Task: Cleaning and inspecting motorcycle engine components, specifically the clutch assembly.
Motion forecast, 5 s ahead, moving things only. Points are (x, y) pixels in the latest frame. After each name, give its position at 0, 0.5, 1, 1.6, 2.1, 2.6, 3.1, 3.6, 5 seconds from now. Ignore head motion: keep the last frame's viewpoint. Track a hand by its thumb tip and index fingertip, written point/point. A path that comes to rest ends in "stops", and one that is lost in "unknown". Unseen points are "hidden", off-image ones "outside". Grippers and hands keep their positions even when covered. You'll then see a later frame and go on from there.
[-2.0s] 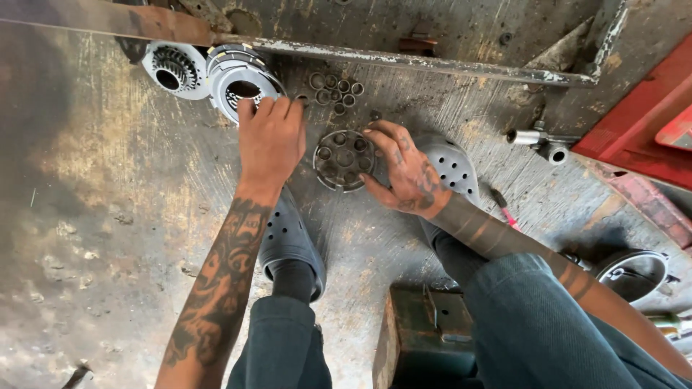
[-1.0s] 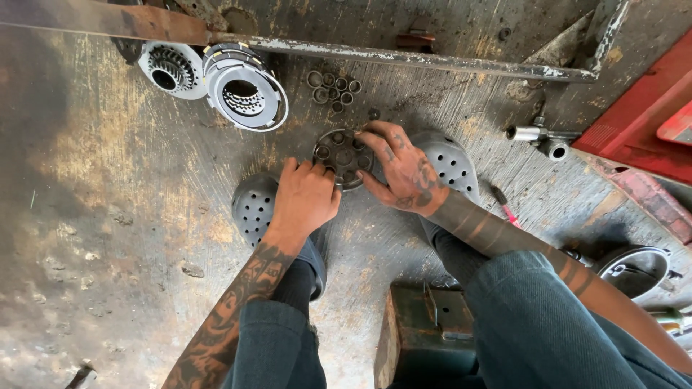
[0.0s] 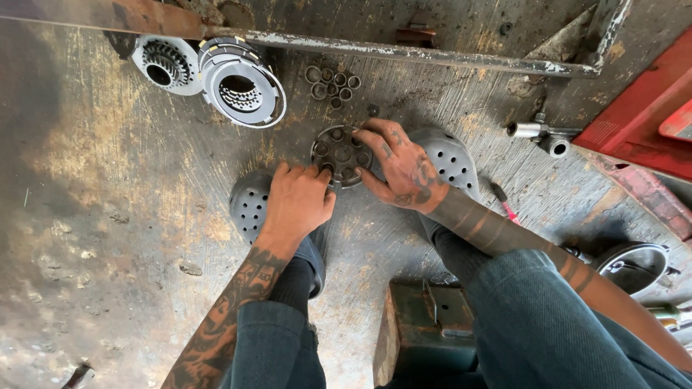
wide coil spring: (319, 91) (319, 91) (307, 103) (344, 172) (349, 167) (350, 163) (350, 163) (350, 163) hidden
wide coil spring: (313, 75) (313, 75) (313, 75) (313, 75) (313, 75) (313, 75) hidden hidden (355, 152)
left hand: (329, 189)/(329, 173) (312, 128)/(315, 111) (300, 117)/(307, 102) (338, 174)/(341, 175) (346, 175)/(348, 173) (334, 164)/(339, 158) (303, 87)/(310, 69) (345, 152)/(338, 155) (351, 166)/(360, 155)
right hand: (357, 165)/(354, 130) (358, 163)/(355, 130) (357, 163)/(355, 130) (361, 162)/(357, 127) (360, 156)/(356, 121) (359, 152)/(358, 120) (365, 155)/(363, 117) (371, 141)/(364, 114) (360, 142)/(354, 109)

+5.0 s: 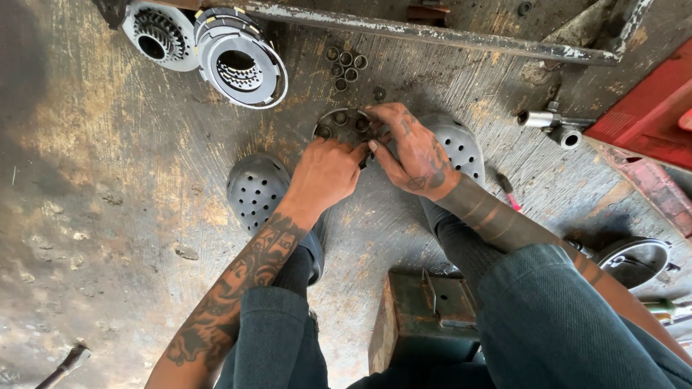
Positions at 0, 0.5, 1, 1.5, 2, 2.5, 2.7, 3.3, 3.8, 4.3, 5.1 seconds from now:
round dark metal clutch housing: (344, 139) (357, 150) (353, 154) (352, 153) (353, 158) (360, 148) (362, 147) (363, 141) (363, 137) (345, 128) (345, 128)
wide coil spring: hidden hidden hidden (336, 171) (336, 174) hidden hidden hidden hidden (327, 140) (327, 140)
wide coil spring: hidden (356, 168) (354, 171) (357, 175) (355, 180) hidden hidden hidden hidden (348, 148) (348, 148)
wide coil spring: (367, 147) (375, 155) (371, 155) (372, 157) (372, 163) (381, 151) (381, 149) (383, 144) (382, 141) (367, 132) (367, 132)
left hand: (355, 162)/(365, 151) (363, 186)/(360, 127) (361, 177)/(358, 131) (369, 182)/(342, 130) (371, 188)/(345, 147) (367, 165)/(360, 151) (370, 165)/(362, 153) (370, 160)/(357, 134) (373, 167)/(361, 131) (323, 164)/(314, 143) (319, 156)/(310, 133)
right hand: (368, 137)/(364, 104) (398, 130)/(399, 98) (390, 131)/(395, 96) (393, 123)/(399, 89) (389, 127)/(394, 92) (360, 171)/(364, 103) (366, 169)/(366, 101) (372, 163)/(377, 96) (376, 143)/(392, 84) (373, 87)/(365, 60) (341, 151)/(337, 120)

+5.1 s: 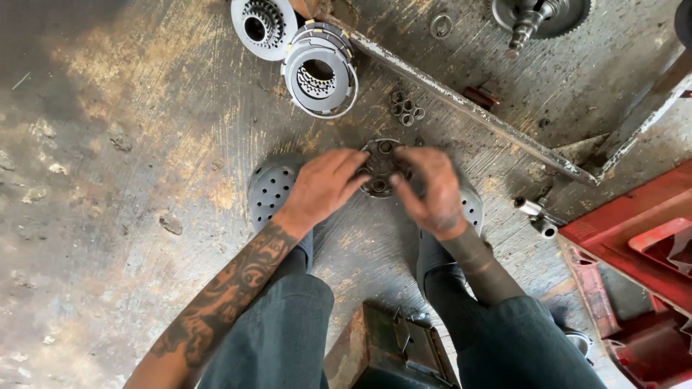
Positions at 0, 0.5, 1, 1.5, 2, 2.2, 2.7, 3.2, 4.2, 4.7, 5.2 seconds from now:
narrow coil spring: (418, 112) (418, 112) (418, 112) (418, 112) (432, 102) (419, 135) (393, 146) stops
narrow coil spring: (407, 119) (407, 119) (407, 119) (407, 119) (407, 119) (407, 119) (407, 119) (407, 119) (390, 168) stops
left hand: (367, 174)/(365, 153) (358, 164)/(358, 140) (346, 149)/(348, 129) (346, 148)/(348, 127) (345, 148)/(350, 127) (345, 147)/(348, 126) (344, 146)/(346, 127) (344, 147)/(346, 128) (345, 149)/(347, 129) stops
right hand: (392, 176)/(400, 150) (395, 158)/(400, 142) (381, 148)/(379, 133) (419, 112)/(424, 96) (422, 109)/(429, 92) (417, 137)/(424, 124) (398, 156)/(399, 140) (407, 125)/(406, 112) (390, 176)/(392, 166) (388, 171)/(390, 163) (388, 112)/(389, 103)

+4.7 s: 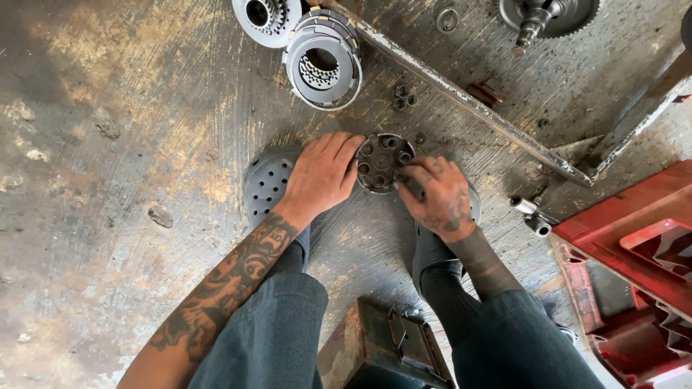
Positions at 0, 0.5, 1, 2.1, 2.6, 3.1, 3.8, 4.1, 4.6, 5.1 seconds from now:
narrow coil spring: (400, 104) (401, 107) (408, 123) (379, 183) stops
narrow coil spring: (411, 99) (411, 99) (411, 99) (411, 99) (411, 99) (411, 99) (411, 99) (411, 99) (406, 143) (367, 170)
right hand: (399, 179)/(403, 171) (403, 120)/(405, 111) (406, 130)/(412, 124) (382, 192)/(386, 188) (384, 190)/(388, 184) (382, 183)/(382, 174) (383, 189)/(385, 184) (412, 133)/(415, 117) (404, 141)/(408, 137) (374, 177)/(374, 173)

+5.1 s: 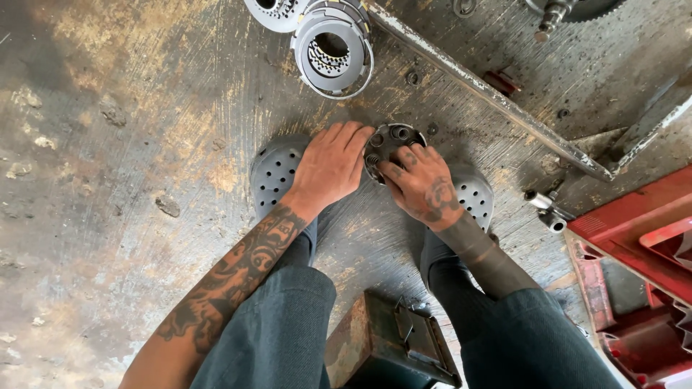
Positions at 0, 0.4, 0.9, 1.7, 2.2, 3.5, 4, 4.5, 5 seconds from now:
round dark metal clutch housing: (395, 153) (395, 153) (395, 153) (395, 153) (395, 153) (392, 153) (393, 154) (401, 156) (430, 152)
wide coil spring: (371, 160) (371, 160) (371, 160) (371, 160) (371, 160) (374, 162) (374, 161) (380, 161) (401, 157)
wide coil spring: (389, 174) (389, 174) (389, 174) (389, 174) (389, 174) (390, 174) (388, 174) (392, 176) (410, 175)
wide coil spring: (409, 168) (409, 168) (409, 168) (409, 168) hidden hidden hidden hidden (435, 173)
narrow coil spring: (409, 168) (409, 168) (409, 168) (409, 168) hidden hidden hidden hidden (436, 173)
narrow coil spring: (389, 174) (389, 174) (389, 174) (389, 174) (389, 174) (390, 174) (388, 174) (392, 176) (410, 175)
narrow coil spring: (375, 161) (374, 161) (375, 160) (375, 161) (375, 161) (374, 162) (374, 161) (380, 161) (401, 157)
narrow coil spring: (412, 77) (412, 77) (412, 77) (412, 77) (392, 139) (380, 142) (380, 140) (390, 139) (417, 129)
right hand: (382, 170)/(381, 165) (381, 170)/(378, 166) (379, 172)/(379, 166) (420, 100)/(423, 76) (396, 146)/(399, 141) (388, 193)/(393, 115) (386, 190)/(396, 115) (386, 192)/(416, 113) (400, 194)/(457, 102)

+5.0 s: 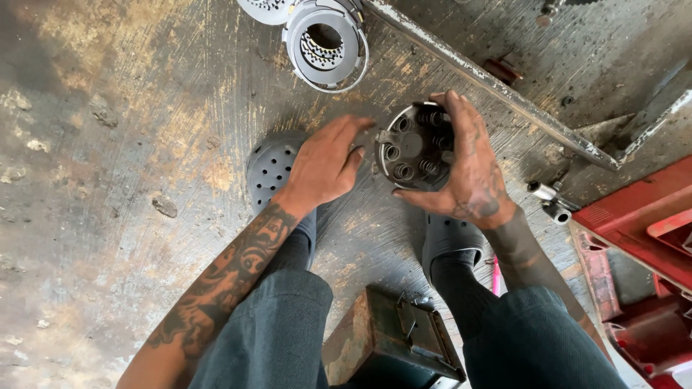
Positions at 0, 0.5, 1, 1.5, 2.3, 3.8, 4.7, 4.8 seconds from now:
round dark metal clutch housing: (422, 147) (427, 183) (405, 200) (387, 198) (394, 205) (400, 204) (321, 186) (301, 185)
wide coil spring: (393, 152) (394, 196) (372, 216) (351, 213) (360, 222) (366, 219) (292, 207) (274, 210)
wide coil spring: (402, 171) (412, 213) (397, 231) (381, 229) (388, 237) (391, 234) (326, 218) (310, 219)
wide coil spring: (428, 169) (441, 202) (429, 219) (416, 217) (421, 226) (423, 225) (354, 204) (338, 198)
narrow coil spring: hidden (442, 144) (416, 162) (400, 160) (412, 171) (417, 171) (320, 152) (296, 147)
narrow coil spring: hidden (457, 172) (438, 186) (424, 184) (431, 192) hidden (350, 172) (328, 165)
narrow coil spring: (429, 169) (443, 203) (431, 220) (418, 219) (424, 228) (426, 227) (354, 204) (338, 198)
narrow coil spring: (402, 171) (413, 214) (398, 233) (382, 231) (388, 239) (392, 236) (326, 219) (310, 219)
narrow coil spring: (393, 152) (394, 196) (372, 216) (351, 214) (360, 223) (366, 219) (291, 208) (273, 212)
narrow coil spring: (403, 124) (406, 161) (380, 181) (357, 178) (368, 190) (377, 187) (284, 174) (260, 176)
left hand: (363, 148)/(371, 124) (357, 133)/(418, 149) (361, 149)/(409, 174) (340, 147)/(408, 164) (350, 154)/(404, 179) (361, 151)/(404, 178) (258, 136)/(373, 134) (228, 137)/(355, 126)
right hand: (393, 191)/(448, 95) (403, 234)/(462, 119) (394, 268)/(423, 150) (418, 276)/(440, 196) (415, 268)/(436, 191) (408, 265)/(421, 177) (505, 206)/(523, 162) (515, 214)/(537, 175)

